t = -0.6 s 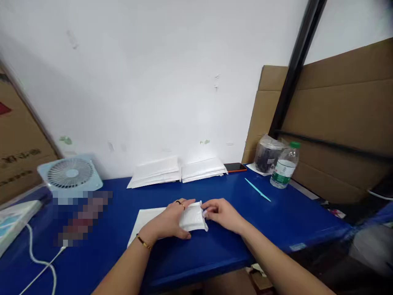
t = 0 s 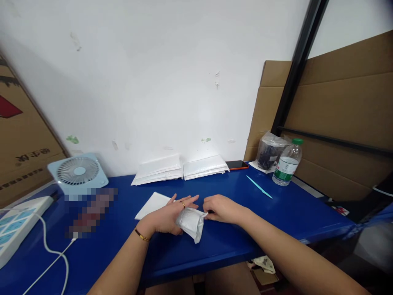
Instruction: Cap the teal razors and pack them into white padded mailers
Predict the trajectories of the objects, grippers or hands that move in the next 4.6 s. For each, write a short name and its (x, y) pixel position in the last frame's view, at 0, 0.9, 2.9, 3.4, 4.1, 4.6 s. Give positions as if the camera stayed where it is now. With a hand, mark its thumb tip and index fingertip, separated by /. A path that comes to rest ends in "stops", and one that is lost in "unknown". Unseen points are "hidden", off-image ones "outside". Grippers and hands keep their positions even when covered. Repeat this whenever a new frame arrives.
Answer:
white padded mailer: (171, 214) (181, 217) (164, 158) stops
white padded mailer: hidden hidden (206, 164) (203, 211) (178, 182) (170, 175)
left hand: (181, 233)/(200, 199) (192, 249)/(193, 233) (176, 220)/(176, 212) (182, 194)/(207, 191) (180, 177)/(179, 167) (178, 175)/(172, 164)
right hand: (207, 218)/(209, 219) (207, 248)/(201, 237) (220, 156)/(223, 158) (222, 226)/(215, 229) (220, 190)/(209, 188) (205, 187)/(205, 195)

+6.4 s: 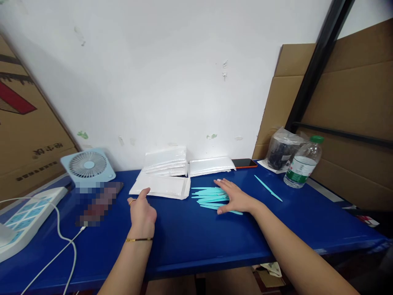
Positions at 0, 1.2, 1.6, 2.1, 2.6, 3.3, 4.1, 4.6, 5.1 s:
white padded mailer: (160, 186) (144, 192) stops
teal razor: hidden (203, 183) (204, 184) (196, 185) (202, 178) stops
teal razor: hidden (210, 195) (210, 195) (210, 195) (212, 189) (204, 188) (208, 186) (208, 186) hidden
teal razor: hidden hidden hidden hidden (201, 203) (201, 203) (208, 190) (206, 190) hidden
left hand: (150, 190)/(134, 187) (201, 188)/(198, 190) (201, 187)/(198, 190) (190, 181)/(186, 188) (200, 182)/(202, 183) (199, 188)/(200, 188) (202, 193)/(200, 193) (199, 191)/(198, 192) (205, 204)/(201, 204)
right hand: (222, 207)/(216, 182) (217, 183)/(219, 187) (220, 186)/(221, 188) (224, 197)/(225, 193) (227, 189)/(229, 188) (215, 196)/(216, 195) (222, 193)/(222, 192) (226, 189)/(227, 189) (215, 201)/(216, 199)

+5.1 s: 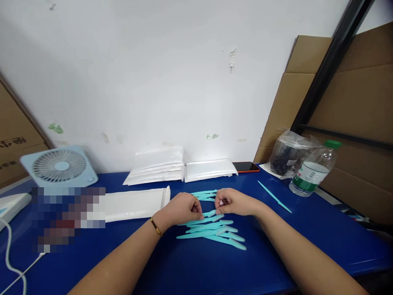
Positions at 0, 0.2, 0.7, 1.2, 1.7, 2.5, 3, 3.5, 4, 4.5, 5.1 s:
teal razor: (204, 216) (205, 198) hidden hidden hidden hidden hidden hidden hidden hidden hidden
teal razor: hidden (201, 220) (207, 219) (207, 206) hidden hidden hidden hidden hidden hidden hidden
teal razor: hidden hidden hidden (210, 225) (212, 211) (210, 206) hidden hidden hidden hidden hidden
teal razor: (201, 234) (201, 234) (201, 234) (201, 234) (201, 234) (209, 219) (206, 201) hidden hidden hidden hidden
teal razor: hidden hidden hidden hidden (215, 226) (215, 226) (215, 226) (212, 206) hidden hidden hidden
teal razor: hidden hidden hidden hidden (219, 234) (219, 234) (219, 234) (219, 234) (219, 233) (206, 197) hidden
teal razor: (219, 239) (219, 239) (219, 239) (219, 239) (219, 239) (219, 239) (219, 239) (219, 239) (219, 239) (219, 239) (213, 211)
left hand: (205, 218)/(200, 218) (202, 203)/(200, 201) (203, 222)/(200, 221) (201, 204)/(199, 198) (208, 212)/(206, 213) (209, 220)/(204, 220) (210, 216)/(207, 211) (205, 207)/(201, 208) (212, 233)/(208, 229) (201, 194)/(198, 195) (208, 214)/(204, 214)
right hand: (218, 214)/(219, 211) (226, 199)/(228, 197) (221, 219)/(223, 216) (229, 203)/(230, 202) (225, 212)/(225, 211) (224, 210)/(225, 209) (229, 194)/(230, 196) (226, 209)/(228, 209) (228, 193)/(230, 195) (225, 193)/(227, 195) (229, 213)/(227, 211)

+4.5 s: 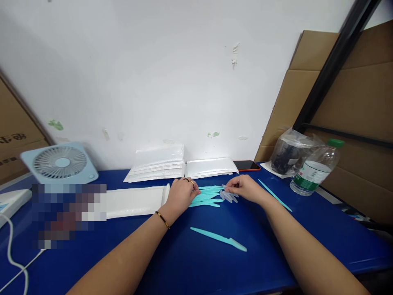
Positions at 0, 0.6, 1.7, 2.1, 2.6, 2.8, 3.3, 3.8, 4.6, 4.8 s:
teal razor: (219, 238) (213, 209) hidden hidden hidden hidden hidden hidden hidden hidden
clear razor cap: hidden hidden hidden (227, 188) (223, 189) (213, 190) hidden hidden hidden hidden
left hand: (201, 192)/(198, 193) (208, 212)/(204, 212) (214, 216)/(216, 194) (220, 224)/(219, 198) (203, 194)/(204, 190) (194, 191)/(199, 190) (201, 198)/(201, 197) (196, 192)/(195, 195) (199, 197)/(197, 195) (206, 211)/(202, 209)
right hand: (225, 191)/(227, 193) (230, 211)/(227, 209) (232, 183)/(230, 183) (229, 187)/(228, 187) (222, 189)/(222, 189) (217, 191)/(215, 191) (225, 196)/(223, 193) (226, 186)/(224, 187) (226, 188)/(221, 188) (227, 191)/(225, 191)

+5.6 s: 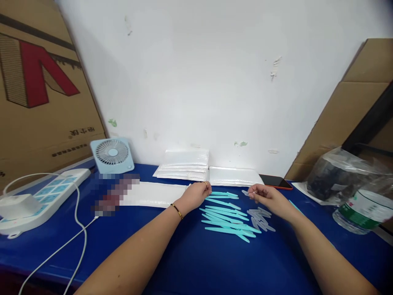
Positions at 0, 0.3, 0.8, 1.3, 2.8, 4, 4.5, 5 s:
left hand: (209, 191)/(211, 195) (209, 191)/(211, 194) (212, 192)/(212, 196) (213, 191)/(212, 195) (216, 204)/(214, 206) (218, 206)/(215, 208) (227, 224)/(223, 219) (220, 205)/(215, 205)
right hand: (250, 196)/(249, 197) (244, 198)/(243, 198) (244, 198)/(244, 199) (241, 198)/(241, 199) (248, 212)/(244, 211) (250, 214)/(248, 215) (270, 230)/(268, 225) (261, 218)/(260, 216)

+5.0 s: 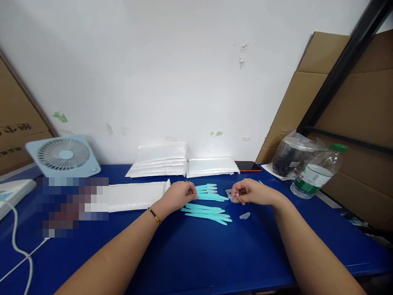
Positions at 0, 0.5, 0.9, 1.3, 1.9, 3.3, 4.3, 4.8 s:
clear razor cap: (245, 216) (245, 216) (245, 216) (245, 216) (245, 216) (245, 216) (217, 201) hidden
left hand: (198, 197)/(194, 197) (197, 196)/(194, 196) (196, 195)/(193, 196) (194, 191)/(193, 189) (197, 206)/(198, 209) (204, 207)/(205, 204) (203, 198)/(202, 203) (203, 209)/(202, 210)
right hand: (235, 202)/(235, 200) (231, 202)/(231, 200) (232, 200)/(231, 199) (229, 189)/(229, 190) (233, 195)/(230, 195) (248, 217)/(241, 210) (220, 201)/(218, 202) (232, 191)/(230, 191)

